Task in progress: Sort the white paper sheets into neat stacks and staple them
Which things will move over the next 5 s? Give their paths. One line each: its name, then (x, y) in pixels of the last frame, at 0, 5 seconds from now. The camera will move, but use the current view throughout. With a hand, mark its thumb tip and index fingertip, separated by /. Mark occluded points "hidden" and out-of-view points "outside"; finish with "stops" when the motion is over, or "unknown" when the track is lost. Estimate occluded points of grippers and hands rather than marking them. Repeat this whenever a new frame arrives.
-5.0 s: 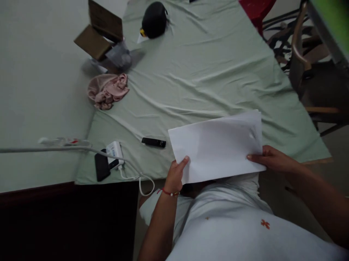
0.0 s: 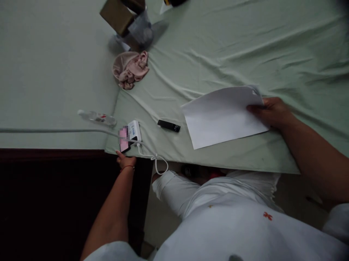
left hand: (138, 155)/(116, 152) (162, 191)/(160, 187)

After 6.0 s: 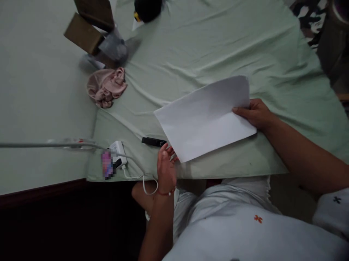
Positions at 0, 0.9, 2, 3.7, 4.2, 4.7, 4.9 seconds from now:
stack of white paper sheets: (206, 120) (209, 111) (207, 110) (207, 120) (209, 127) (208, 114) (205, 112)
left hand: (166, 153)/(170, 146) (182, 150)/(181, 151) (180, 149)/(180, 152) (184, 138)/(177, 133) (185, 138)/(182, 135) (178, 131)/(180, 127) (181, 134)/(180, 128)
right hand: (231, 112)/(237, 114) (234, 101)/(235, 102) (234, 101)/(235, 102) (236, 114)/(239, 109) (241, 123)/(233, 112) (235, 104)/(237, 107) (238, 109)/(239, 107)

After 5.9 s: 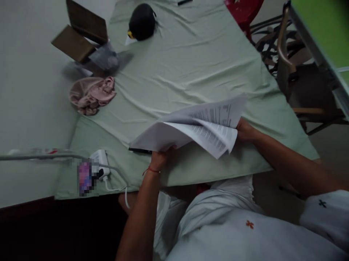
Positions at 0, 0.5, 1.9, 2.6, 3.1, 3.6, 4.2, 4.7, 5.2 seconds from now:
stack of white paper sheets: (192, 128) (188, 116) (192, 124) (194, 128) (192, 127) (185, 129) (182, 130) (189, 124) (194, 118)
left hand: (174, 146)/(167, 140) (160, 138)/(168, 140) (163, 148)/(164, 147) (158, 150)/(161, 150) (158, 150)/(160, 151) (142, 161)/(140, 157) (149, 163)/(147, 146) (151, 170)/(138, 160) (158, 172)/(157, 162)
right hand: (221, 137)/(222, 129) (214, 120)/(219, 123) (215, 125)/(217, 126) (216, 132)/(213, 129) (212, 130)/(212, 129) (201, 135)/(203, 134) (197, 136)/(199, 135) (208, 124)/(214, 128) (215, 118)/(221, 122)

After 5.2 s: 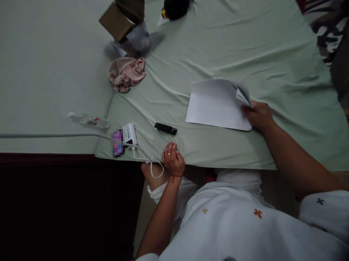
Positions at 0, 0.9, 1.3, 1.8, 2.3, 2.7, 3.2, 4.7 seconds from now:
stack of white paper sheets: (219, 106) (222, 108) (218, 113) (218, 106) (220, 101) (222, 101) (220, 106) (213, 108)
left hand: (176, 152)/(176, 143) (176, 152)/(176, 143) (181, 142)/(184, 136) (191, 132)/(189, 133) (186, 130)/(186, 139) (186, 130)/(185, 135) (185, 130)/(184, 135) (187, 126)/(187, 128)
right hand: (242, 109)/(248, 114) (243, 108)/(246, 110) (240, 111)/(246, 115) (242, 103)/(245, 104) (244, 101)/(247, 102) (245, 101)/(248, 101) (244, 101)/(247, 99) (243, 111)/(245, 106)

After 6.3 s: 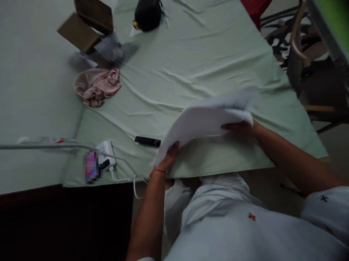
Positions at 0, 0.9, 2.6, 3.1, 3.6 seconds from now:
stack of white paper sheets: (203, 122) (187, 116) (195, 123) (195, 120) (189, 120)
right hand: (227, 119)/(225, 118) (215, 121)/(221, 126) (222, 122)/(224, 119) (221, 114)/(226, 119) (222, 122)/(220, 124)

